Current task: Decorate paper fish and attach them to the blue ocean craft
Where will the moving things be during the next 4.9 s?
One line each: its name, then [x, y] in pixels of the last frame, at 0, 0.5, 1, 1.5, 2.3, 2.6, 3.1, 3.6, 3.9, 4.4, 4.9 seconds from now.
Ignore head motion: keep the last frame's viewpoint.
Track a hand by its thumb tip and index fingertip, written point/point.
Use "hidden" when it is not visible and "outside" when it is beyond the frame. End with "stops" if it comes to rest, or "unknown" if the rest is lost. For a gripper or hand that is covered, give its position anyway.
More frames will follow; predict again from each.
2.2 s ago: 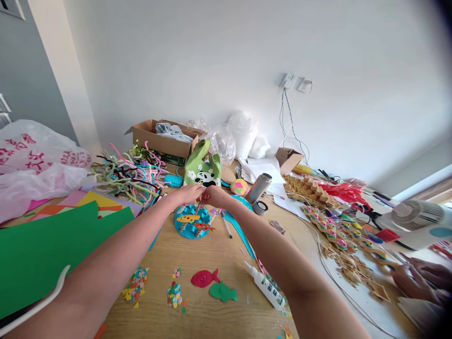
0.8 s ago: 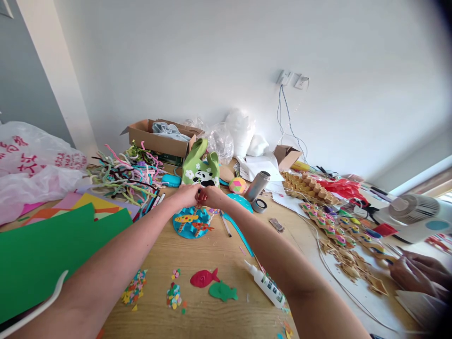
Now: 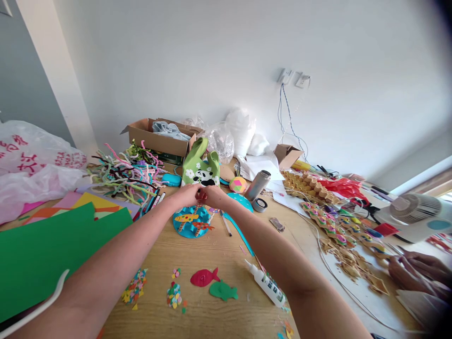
left hand: [199, 205]/[204, 194] [198, 204]/[204, 190] [198, 204]/[203, 192] [194, 190]/[198, 178] [199, 205]/[203, 184] stops

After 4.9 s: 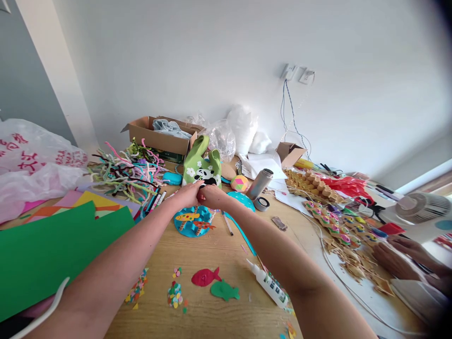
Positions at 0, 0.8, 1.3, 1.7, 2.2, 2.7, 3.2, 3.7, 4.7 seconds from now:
blue round ocean craft with paper fish: [193, 220] [193, 220] [193, 220] [193, 220] [193, 219] [193, 219] [194, 230] [193, 237] [193, 236]
left hand: [197, 204]/[204, 183] [195, 203]/[204, 188] [196, 207]/[202, 189] [182, 175]/[182, 178] [166, 227]/[174, 219] [166, 234]/[176, 225] [164, 241]/[175, 235] [162, 249]/[173, 239] [164, 247]/[172, 243]
right hand: [201, 201]/[201, 203] [202, 199]/[198, 199] [207, 190]/[200, 188] [236, 206]/[229, 208] [223, 242]/[210, 237] [221, 243]/[208, 236] [225, 254]/[210, 247] [226, 261]/[212, 256] [226, 307]/[231, 295]

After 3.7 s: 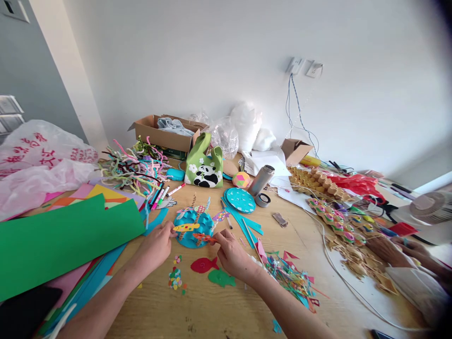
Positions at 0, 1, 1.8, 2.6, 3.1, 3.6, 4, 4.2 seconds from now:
green paper fish: [221, 278] [221, 278] [221, 277] [233, 203] [214, 198] [216, 198] [213, 195] [211, 196]
left hand: [164, 238]/[175, 230] [166, 237]/[174, 233] [166, 238]/[174, 234] [165, 237]/[171, 232] [181, 190]/[186, 187] [207, 195]/[208, 194] [203, 195]/[205, 194] [203, 195]/[204, 195]
right hand: [224, 252]/[211, 246] [222, 292]/[227, 282] [227, 287]/[230, 297] [244, 205]/[241, 206] [222, 196]/[219, 197] [222, 197]/[219, 197] [216, 198]/[216, 195] [215, 196]/[215, 196]

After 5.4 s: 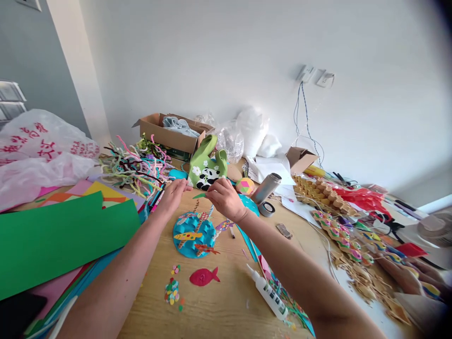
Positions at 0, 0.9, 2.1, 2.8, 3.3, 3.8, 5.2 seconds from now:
left hand: [187, 178]/[190, 185] [193, 195]/[198, 186] [193, 197]/[196, 189] [191, 193]/[194, 189] [191, 191]/[194, 188] stops
right hand: [206, 195]/[205, 198] [202, 203]/[204, 202] [201, 201]/[203, 199] [197, 202]/[202, 199] stops

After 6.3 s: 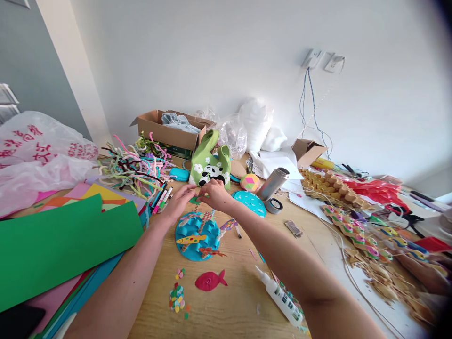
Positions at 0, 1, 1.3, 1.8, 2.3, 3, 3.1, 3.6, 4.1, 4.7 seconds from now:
left hand: [196, 191]/[198, 188] [194, 191]/[197, 187] [194, 190]/[197, 186] [193, 190]/[197, 186] [195, 200]/[196, 187] stops

